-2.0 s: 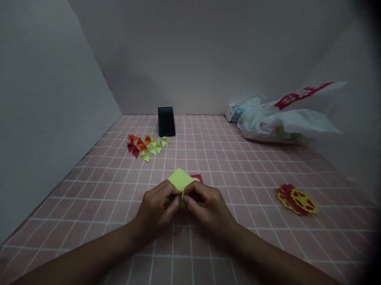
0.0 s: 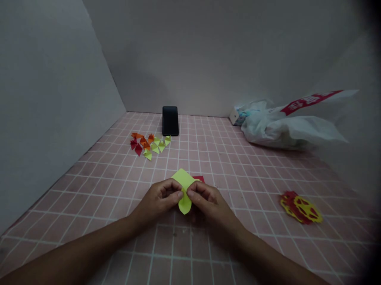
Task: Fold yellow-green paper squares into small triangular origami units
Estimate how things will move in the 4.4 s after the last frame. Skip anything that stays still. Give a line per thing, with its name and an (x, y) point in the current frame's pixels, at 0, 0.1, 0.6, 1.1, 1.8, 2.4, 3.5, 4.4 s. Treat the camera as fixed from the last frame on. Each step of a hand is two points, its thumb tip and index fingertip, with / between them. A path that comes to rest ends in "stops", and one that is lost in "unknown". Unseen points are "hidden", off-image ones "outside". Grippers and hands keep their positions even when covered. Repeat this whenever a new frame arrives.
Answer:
right hand: (185, 190)/(189, 200) (183, 192)/(189, 200) (184, 196)/(191, 201) (188, 202)/(189, 204) (184, 192)/(190, 198) (182, 194)/(189, 196) (184, 197)/(190, 204) (188, 194)/(190, 202)

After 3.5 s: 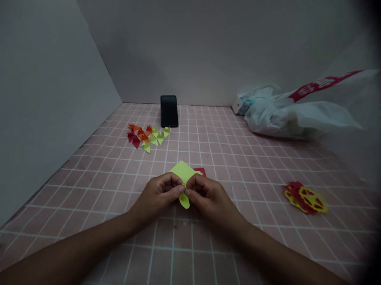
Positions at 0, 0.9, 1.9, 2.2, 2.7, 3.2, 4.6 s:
left hand: (186, 188)/(183, 190) (189, 192)/(184, 195) (186, 191)/(186, 197) (186, 185)/(183, 191) (186, 186)/(183, 191) (187, 189)/(183, 194) (188, 194)/(185, 197)
right hand: (184, 190)/(190, 197) (188, 187)/(191, 195) (186, 187)/(191, 194) (185, 188)/(188, 190) (185, 188)/(188, 190) (185, 191)/(189, 193) (185, 189)/(193, 198)

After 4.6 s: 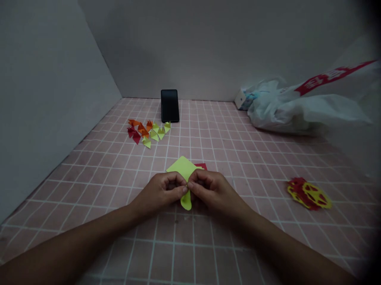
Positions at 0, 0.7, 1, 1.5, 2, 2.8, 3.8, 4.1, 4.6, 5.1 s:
partly folded yellow-green origami paper: (186, 198) (185, 191) (185, 197) (183, 187) (183, 182) (181, 181) (184, 181) (184, 183) (182, 186) (183, 186)
left hand: (190, 189)/(186, 192) (186, 180)/(182, 185) (184, 185)/(183, 189) (177, 176)/(176, 181) (178, 178)/(175, 180) (183, 186)/(176, 183) (188, 190)/(183, 179) (189, 191)/(189, 179) (185, 179)/(188, 182) (184, 179)/(183, 180)
right hand: (186, 184)/(194, 193) (184, 185)/(189, 186) (183, 191)/(190, 188) (184, 186)/(189, 184) (184, 183)/(190, 190) (182, 186)/(184, 182) (184, 182)/(193, 185) (185, 183)/(191, 184) stops

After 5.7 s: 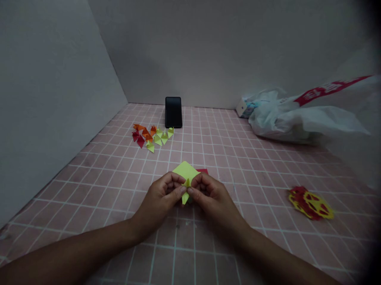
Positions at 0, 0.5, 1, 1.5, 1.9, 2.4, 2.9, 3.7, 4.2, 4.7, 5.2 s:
left hand: (189, 187)/(185, 186) (190, 186)/(184, 186) (190, 188)/(185, 188) (191, 189)/(189, 186) (187, 183)/(189, 191) (190, 189)/(190, 189) (190, 190)/(189, 189) (191, 190)/(189, 191) (192, 191)/(188, 194) stops
right hand: (186, 189)/(193, 193) (187, 187)/(192, 190) (187, 186)/(193, 191) (188, 186)/(193, 192) (187, 185)/(193, 191) (187, 186)/(192, 192) (188, 187)/(192, 191) (190, 187)/(192, 191) (190, 186)/(192, 191) (193, 181)/(195, 193) (190, 185)/(192, 191)

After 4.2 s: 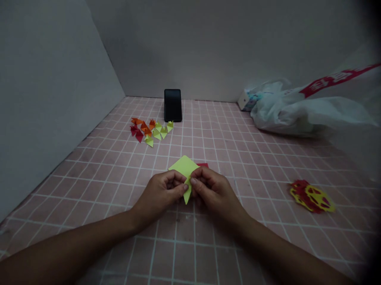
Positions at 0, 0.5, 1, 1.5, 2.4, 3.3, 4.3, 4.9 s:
partly folded yellow-green origami paper: (188, 191) (188, 190) (188, 191) (187, 192) (189, 195) (189, 190) (185, 180) (185, 183)
left hand: (192, 185)/(188, 189) (191, 186)/(187, 188) (192, 184)/(188, 190) (191, 183)/(189, 190) (191, 189)/(187, 195) (193, 188)/(191, 186) (188, 182)/(184, 175) (184, 178)/(181, 168)

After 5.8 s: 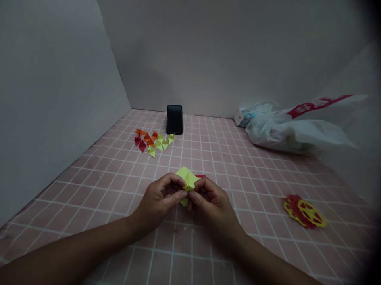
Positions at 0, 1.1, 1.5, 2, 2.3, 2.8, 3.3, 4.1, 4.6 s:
partly folded yellow-green origami paper: (189, 184) (188, 191) (186, 192) (188, 197) (189, 193) (192, 193) (192, 192) (186, 191) (186, 190)
left hand: (187, 192)/(185, 187) (182, 191)/(182, 190) (186, 189)/(181, 188) (190, 195)/(186, 187) (193, 199)/(188, 202) (189, 198)/(183, 210) (191, 196)/(188, 204) (184, 185)/(180, 199) (184, 188)/(180, 199)
right hand: (188, 191)/(193, 194) (191, 197)/(196, 195) (191, 197)/(191, 202) (190, 188)/(194, 194) (193, 187)/(195, 193) (197, 182)/(205, 196) (195, 183)/(202, 196) (185, 193)/(191, 200) (184, 194)/(192, 201)

